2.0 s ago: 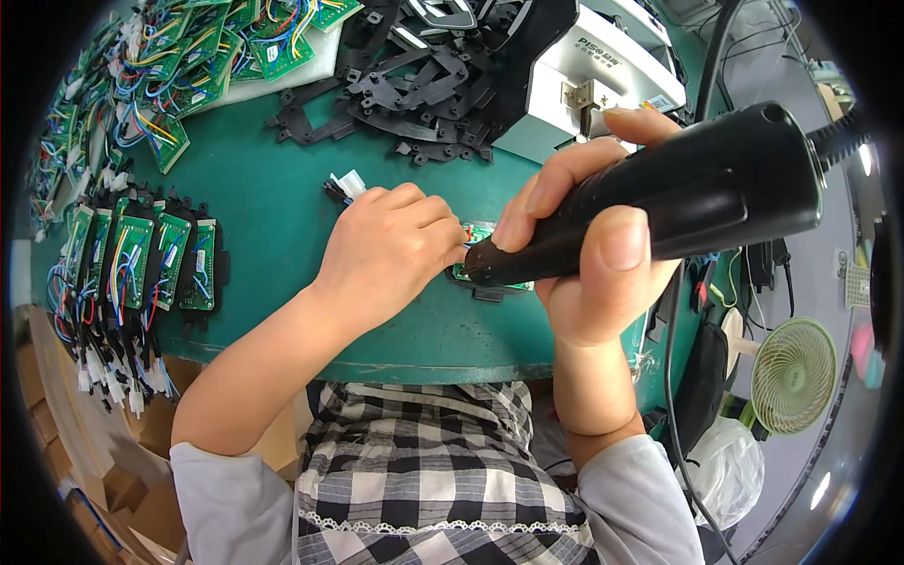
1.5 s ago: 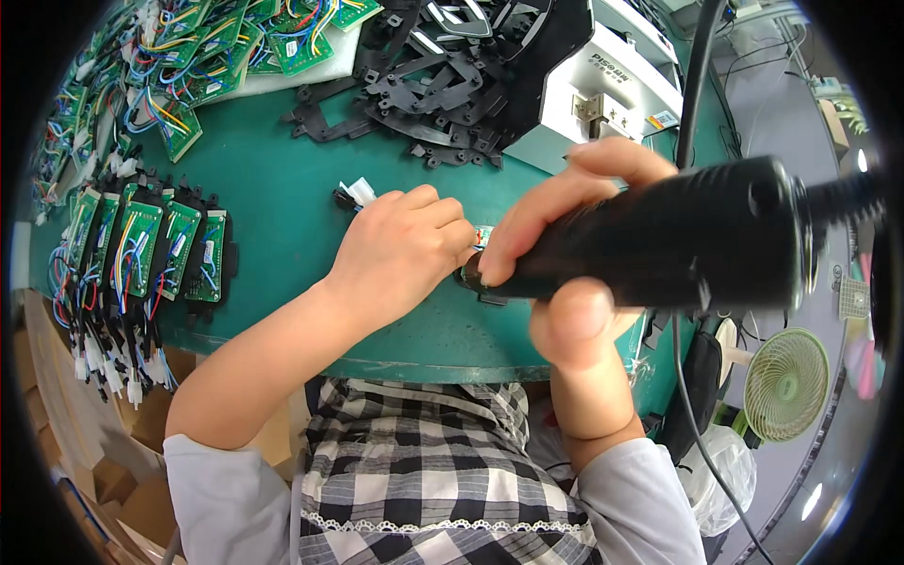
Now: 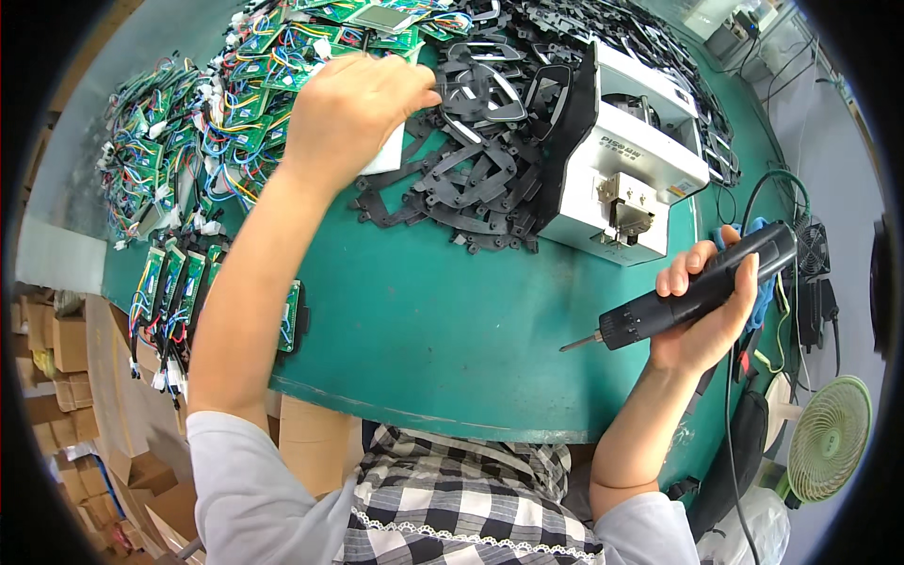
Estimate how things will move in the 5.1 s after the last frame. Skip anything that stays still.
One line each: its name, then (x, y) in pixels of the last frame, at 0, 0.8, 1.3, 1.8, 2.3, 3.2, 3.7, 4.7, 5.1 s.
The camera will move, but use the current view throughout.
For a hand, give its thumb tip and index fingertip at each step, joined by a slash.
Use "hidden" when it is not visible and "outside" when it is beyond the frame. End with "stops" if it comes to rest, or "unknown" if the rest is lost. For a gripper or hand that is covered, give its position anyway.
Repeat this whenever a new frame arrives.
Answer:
black electric screwdriver: (695, 290) (692, 288) (728, 286) (769, 218) (741, 234) (679, 274) (769, 242) (687, 316) (666, 355)
green circuit board with wires: hidden (354, 143) (413, 183) (459, 271) (488, 314) (507, 330) (504, 329) (511, 321) (510, 322)
black plastic bracket: (455, 96) (507, 334) stops
left hand: (419, 105)/(420, 100) (320, 153)/(367, 124) (411, 232)/(391, 138) (445, 308)/(438, 257) (475, 339)/(470, 294) (493, 359)/(498, 310) (479, 363)/(499, 303) (481, 350)/(485, 294) (482, 350)/(487, 294)
right hand: (754, 263)/(725, 227) (745, 259)/(716, 225) (780, 267)/(757, 227) (794, 176)/(795, 149) (784, 201)/(752, 140) (647, 282)/(658, 202) (826, 217)/(809, 166) (686, 317)/(691, 236) (627, 388)/(656, 275)

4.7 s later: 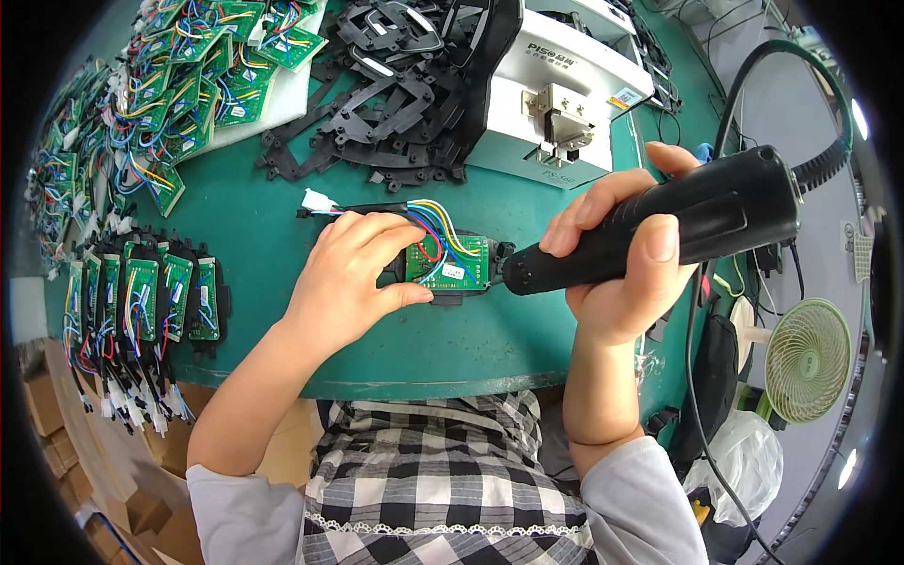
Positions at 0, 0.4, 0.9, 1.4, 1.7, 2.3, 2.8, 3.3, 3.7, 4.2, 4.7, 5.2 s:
black electric screwdriver: (657, 223) (645, 266) (740, 131) (651, 143) (540, 92) (649, 118) (706, 110) (528, 157) (502, 213) (672, 178) (626, 184) (673, 205)
green circuit board with wires: (448, 263) (447, 264) (447, 264) (453, 263) (455, 261) (451, 264) (446, 265) (451, 262) (430, 252) (73, 294) stops
black plastic bracket: (452, 268) (451, 269) (451, 265) (452, 265) (452, 265) (451, 267) (448, 267) (452, 281) (248, 291) (77, 302) stops
left hand: (421, 300)/(415, 236) (421, 299)/(417, 236) (409, 297)/(406, 227) (414, 291)/(407, 219) (420, 293)/(408, 216) (421, 291)/(414, 215) (415, 290)/(412, 218) (424, 290)/(409, 228) (424, 284)/(411, 235) (80, 314)/(64, 334) (382, 135)/(352, 99) (442, 324)/(435, 292)
right hand: (663, 216)/(645, 139) (606, 309)/(613, 178) (803, 103)/(766, 59) (704, 90)/(644, 41) (458, 71)/(489, 34) (672, 59)/(632, 18) (757, 56)/(707, 21) (462, 170)/(495, 71) (402, 254)/(444, 101) (743, 141)/(699, 108) (693, 144)/(644, 111) (744, 186)/(706, 139)

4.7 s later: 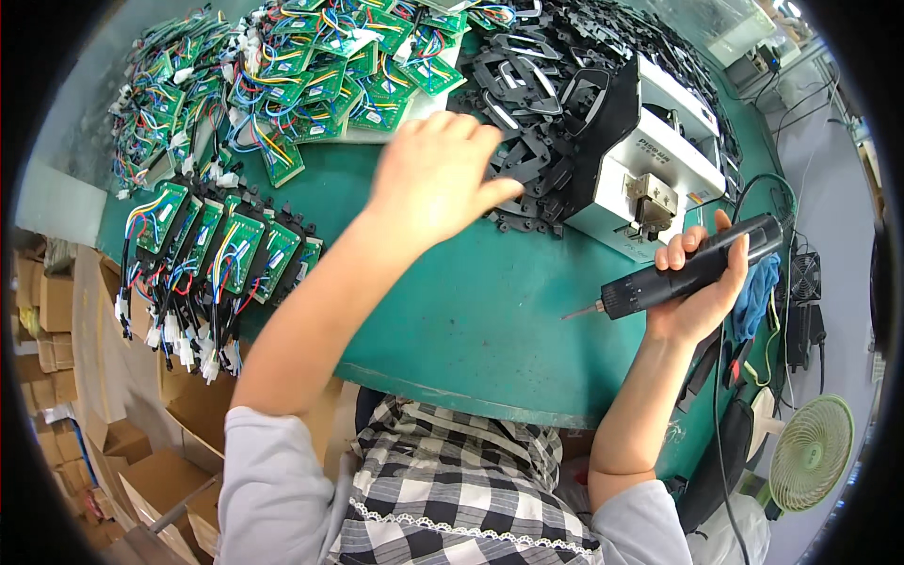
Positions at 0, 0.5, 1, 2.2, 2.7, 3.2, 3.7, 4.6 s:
black electric screwdriver: (689, 268) (722, 292) (707, 288) (772, 231) (728, 293) (716, 288) (700, 295) (734, 271)
green circuit board with wires: hidden hidden (353, 37) (509, 302) (527, 328) (530, 327) (531, 327) (535, 303)
black plastic bracket: hidden (537, 327) (523, 330) (523, 330) (524, 333) (527, 331) (528, 331) (531, 309)
left hand: (508, 182)/(488, 142) (514, 354)/(518, 325) (322, 56)/(361, 25) (487, 335)/(493, 277) (505, 355)/(525, 304) (508, 355)/(528, 302) (508, 355)/(529, 305) (501, 335)/(507, 276)
right hand: (746, 244)/(715, 210) (780, 284)/(758, 240) (762, 271)/(739, 233) (789, 196)/(788, 170) (748, 282)/(736, 226) (698, 288)/(710, 221) (658, 305)/(679, 224) (765, 261)/(751, 198)

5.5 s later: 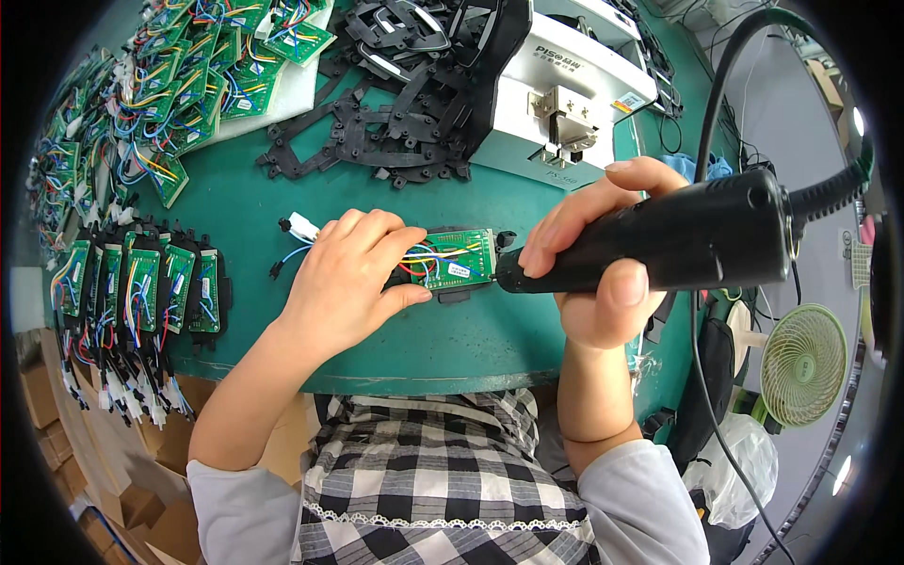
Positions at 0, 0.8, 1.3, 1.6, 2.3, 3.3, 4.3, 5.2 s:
black electric screwdriver: (650, 240) (713, 120) (564, 106) (549, 112) (723, 117) (556, 242) (661, 197) (661, 213)
green circuit board with wires: (453, 260) (468, 269) (469, 271) (467, 271) (469, 270) (446, 256) hidden hidden
black plastic bracket: (456, 266) (469, 272) (466, 276) (463, 277) (471, 273) (452, 299) hidden hidden
left hand: (419, 299)/(417, 237) (428, 302)/(426, 260) (427, 303)/(428, 262) (430, 300)/(426, 266) (426, 277)/(422, 263) (429, 267)/(419, 265) (71, 280)/(78, 270) (372, 59)/(363, 56)
right hand: (616, 274)/(616, 153) (759, 70)/(719, 37) (478, 83)/(508, 46) (435, 162)/(466, 62) (754, 64)/(733, 36) (497, 257)/(503, 124) (734, 167)/(690, 121) (724, 190)/(690, 146)

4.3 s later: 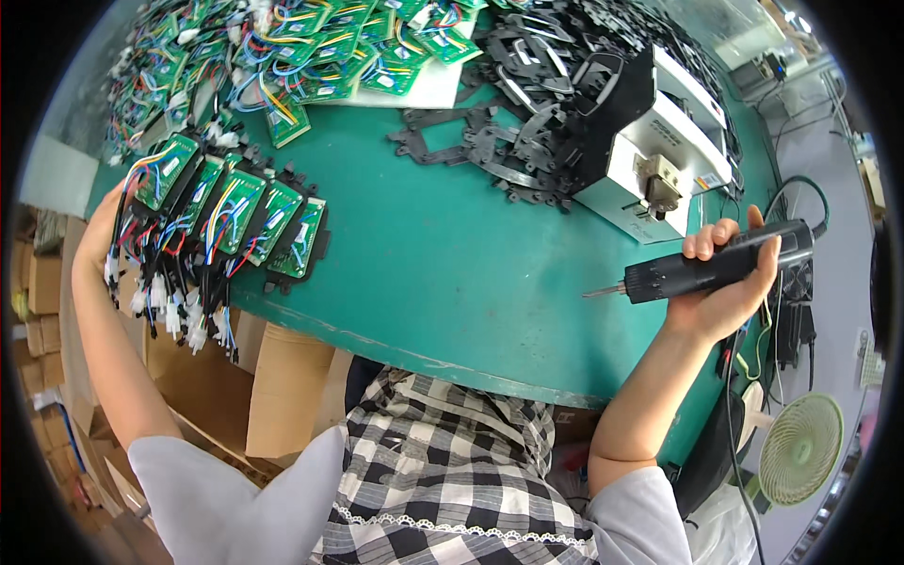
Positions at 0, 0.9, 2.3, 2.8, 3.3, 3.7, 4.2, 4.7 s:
black electric screwdriver: (718, 263) (714, 277) (794, 232) (766, 233) (742, 248) (731, 241) (752, 249) (783, 208)
green circuit board with wires: hidden hidden (506, 83) (551, 261) (557, 291) stops
black plastic bracket: hidden (550, 73) (583, 285) (583, 285) (573, 288) stops
left hand: (132, 182)/(140, 176) (518, 85)/(507, 79) (498, 116)/(502, 22) (520, 291)/(534, 232) (535, 320)/(549, 268) (531, 320)/(547, 268) (519, 335)/(544, 266) (512, 310)/(543, 260)
right hand: (776, 248)/(750, 206) (766, 266)/(745, 226) (823, 218)/(815, 180) (809, 222)/(784, 166) (744, 221)/(739, 191) (721, 227)/(719, 189) (784, 240)/(771, 192) (808, 182)/(796, 153)

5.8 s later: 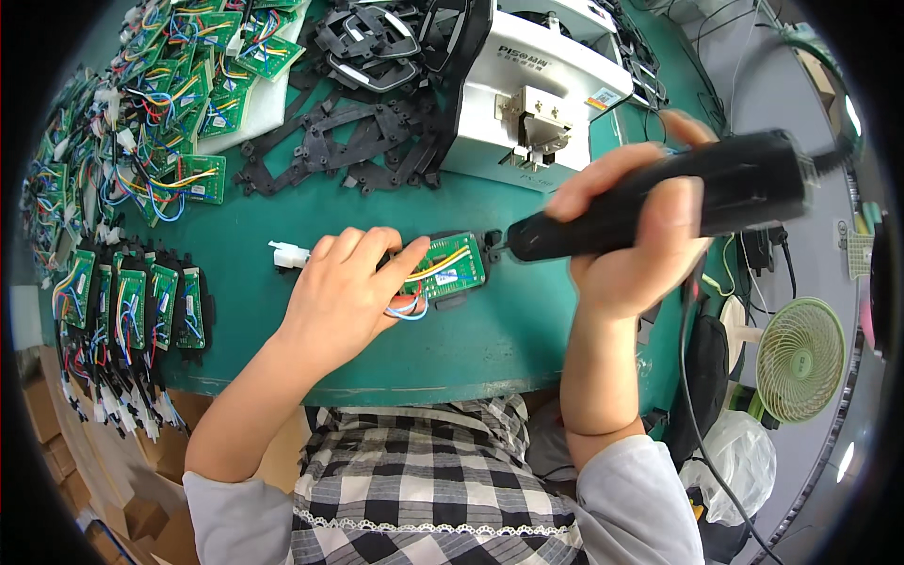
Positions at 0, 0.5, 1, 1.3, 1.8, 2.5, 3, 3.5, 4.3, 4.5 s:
black electric screwdriver: (661, 198) (700, 113) (549, 115) (545, 117) (511, 141) (707, 108) (709, 112) (668, 185) (509, 285) (537, 238)
green circuit board with wires: (444, 267) (448, 280) (448, 278) (448, 278) (416, 296) (452, 277) (451, 276) (453, 274) (436, 267) (436, 270)
black plastic bracket: (445, 268) (449, 280) (441, 283) (440, 283) (445, 282) (452, 280) (450, 280) (447, 282) (436, 301) (436, 301)
left hand: (405, 305)/(420, 243) (405, 308)/(403, 266) (404, 306)/(408, 272) (407, 303)/(405, 276) (409, 301)/(404, 273) (430, 289)/(403, 271) (426, 277)/(407, 261) (426, 272)/(408, 259) (420, 271)/(403, 264) (415, 267)/(407, 259)
right hand: (698, 194)/(674, 108) (740, 55)/(712, 25) (453, 100)/(496, 47) (438, 124)/(491, 55) (349, 227)/(405, 93) (737, 47)/(718, 26) (747, 78)/(713, 24) (760, 172)/(676, 57) (423, 391)/(442, 161) (571, 279)/(540, 116)

